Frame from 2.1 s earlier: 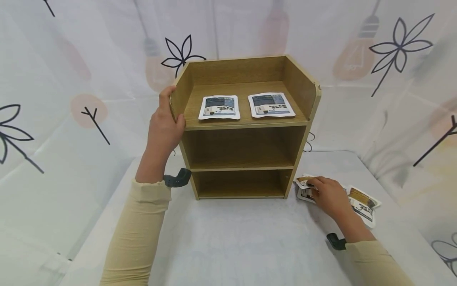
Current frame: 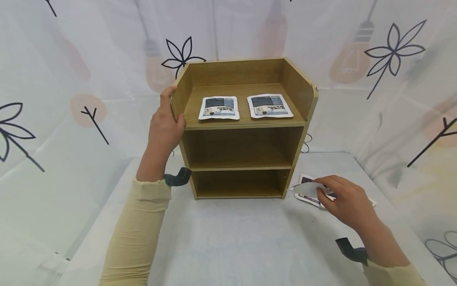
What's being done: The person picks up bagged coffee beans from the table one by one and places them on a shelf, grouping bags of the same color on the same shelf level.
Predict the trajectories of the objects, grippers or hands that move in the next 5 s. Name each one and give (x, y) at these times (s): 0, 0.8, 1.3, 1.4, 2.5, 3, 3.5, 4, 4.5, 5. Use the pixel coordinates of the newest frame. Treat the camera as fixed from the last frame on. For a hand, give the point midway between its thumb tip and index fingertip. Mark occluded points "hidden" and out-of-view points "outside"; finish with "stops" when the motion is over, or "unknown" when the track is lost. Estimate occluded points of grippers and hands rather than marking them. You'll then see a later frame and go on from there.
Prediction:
yellow and white coffee bag: (308, 190) (286, 187) (275, 183) (273, 182) (247, 172) (240, 169) (235, 167) (232, 168) (227, 166) (220, 162)
right hand: (326, 188) (304, 186) (292, 183) (289, 183) (267, 176) (258, 175) (248, 174) (241, 176) (234, 178) (227, 174)

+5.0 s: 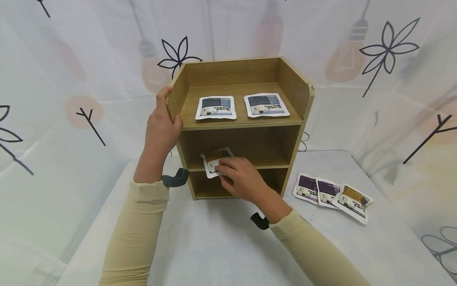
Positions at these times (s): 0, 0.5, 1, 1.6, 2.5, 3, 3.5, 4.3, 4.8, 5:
yellow and white coffee bag: (218, 162) (215, 157) (216, 152) stops
right hand: (224, 174) (219, 169) (218, 164) (216, 161) (225, 164) (231, 168) (239, 173) (258, 178) (272, 180) (278, 180)

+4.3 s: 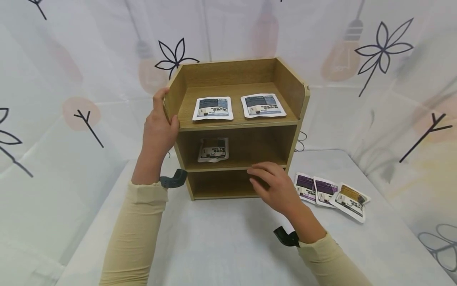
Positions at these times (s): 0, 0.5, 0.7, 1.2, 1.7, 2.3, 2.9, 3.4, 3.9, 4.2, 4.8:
yellow and white coffee bag: (350, 203) (350, 203) (350, 203) (350, 203) (350, 203) (350, 203) (350, 203) (350, 203) (350, 203) (350, 203) (341, 198)
right hand: (255, 178) (269, 179) (275, 180) (290, 182) (305, 183) (318, 184) (329, 185) (337, 188) (346, 193) (349, 196) (346, 201)

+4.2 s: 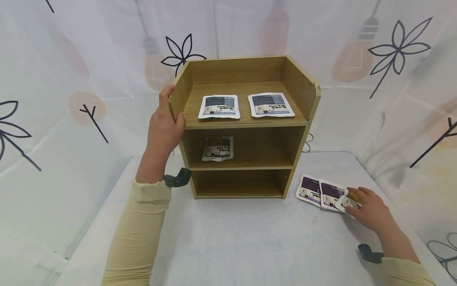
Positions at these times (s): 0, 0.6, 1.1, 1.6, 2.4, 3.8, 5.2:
yellow and white coffee bag: (353, 203) (353, 205) (353, 205) (356, 198) (354, 190) (329, 190) (308, 184)
right hand: (356, 200) (354, 206) (356, 207) (364, 200) (370, 188) (348, 184) (321, 176)

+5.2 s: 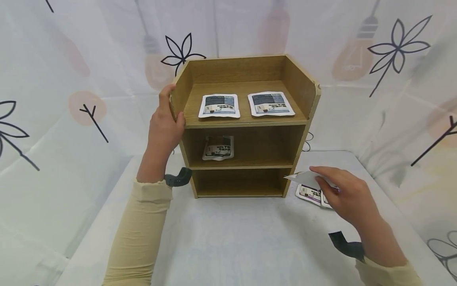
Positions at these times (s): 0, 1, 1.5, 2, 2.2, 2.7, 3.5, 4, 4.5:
yellow and white coffee bag: (308, 179) (288, 169) (279, 164) (271, 162) (269, 163) (266, 158) (261, 145) stops
right hand: (321, 175) (307, 168) (296, 165) (284, 167) (279, 169) (269, 169) (262, 158) (261, 156) (269, 162)

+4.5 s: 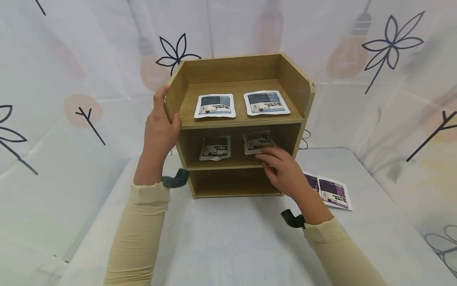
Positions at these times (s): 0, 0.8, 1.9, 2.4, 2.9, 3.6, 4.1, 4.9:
purple and white coffee bag: (334, 193) (334, 193) (334, 193) (334, 193) (334, 191) (334, 186) (332, 187) (307, 203)
right hand: (266, 161) (294, 175) (327, 192) (334, 200) (335, 198) (348, 186) (346, 185) (320, 194)

